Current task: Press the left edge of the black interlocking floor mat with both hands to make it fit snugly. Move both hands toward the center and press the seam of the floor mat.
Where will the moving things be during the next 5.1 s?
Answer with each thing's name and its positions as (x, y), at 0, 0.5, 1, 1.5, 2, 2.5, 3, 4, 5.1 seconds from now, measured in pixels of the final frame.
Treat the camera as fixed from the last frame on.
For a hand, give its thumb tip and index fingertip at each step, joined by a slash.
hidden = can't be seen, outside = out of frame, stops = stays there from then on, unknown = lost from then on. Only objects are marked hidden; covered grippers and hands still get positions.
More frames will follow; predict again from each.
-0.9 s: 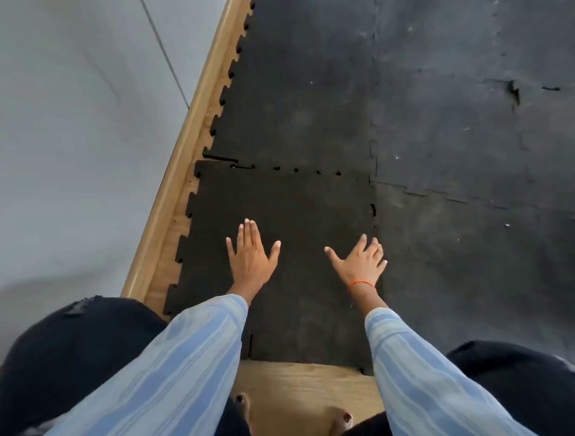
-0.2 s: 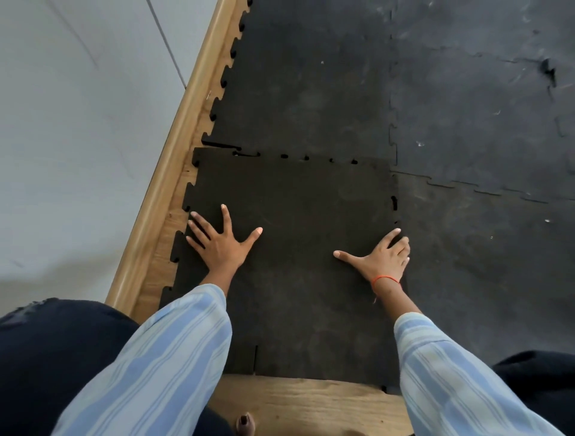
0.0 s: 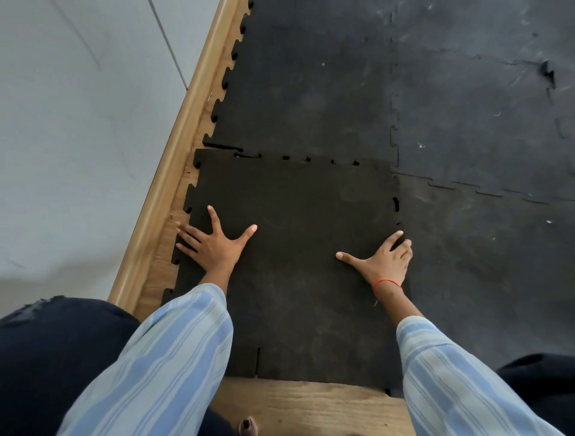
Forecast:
left hand: (255, 226)/(209, 206) (252, 221)/(202, 199) (268, 224)/(214, 198) (314, 240)/(263, 205) (343, 267)/(306, 214) (281, 230)/(250, 208) (248, 213)/(189, 210) (312, 235)/(267, 209) (332, 232)/(305, 196)
right hand: (338, 253)/(403, 234) (345, 246)/(398, 247) (334, 252)/(395, 243) (347, 255)/(393, 240) (359, 268)/(399, 257) (360, 271)/(396, 274) (359, 267)/(393, 272) (344, 266)/(392, 243) (371, 219)/(399, 203)

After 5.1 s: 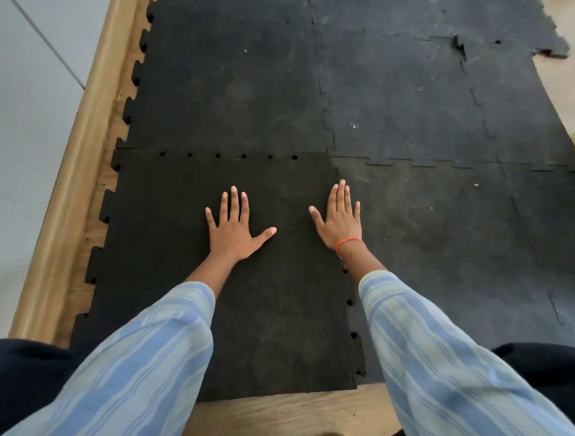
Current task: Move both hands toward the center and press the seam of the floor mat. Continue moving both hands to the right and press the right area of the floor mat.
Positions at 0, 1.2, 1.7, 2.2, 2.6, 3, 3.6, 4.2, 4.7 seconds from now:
left hand: (274, 227)/(241, 193) (264, 195)/(242, 158) (212, 185)/(176, 156) (218, 180)/(199, 152) (254, 199)/(234, 174) (278, 242)/(257, 216) (313, 266)/(305, 234) (315, 265)/(308, 233) (297, 245)/(290, 219)
right hand: (312, 207)/(338, 186) (282, 178)/(289, 156) (248, 185)/(256, 160) (252, 201)/(263, 173) (287, 217)/(307, 199) (304, 256)/(330, 238) (323, 321)/(337, 300) (316, 295)/(335, 275) (318, 248)/(329, 227)

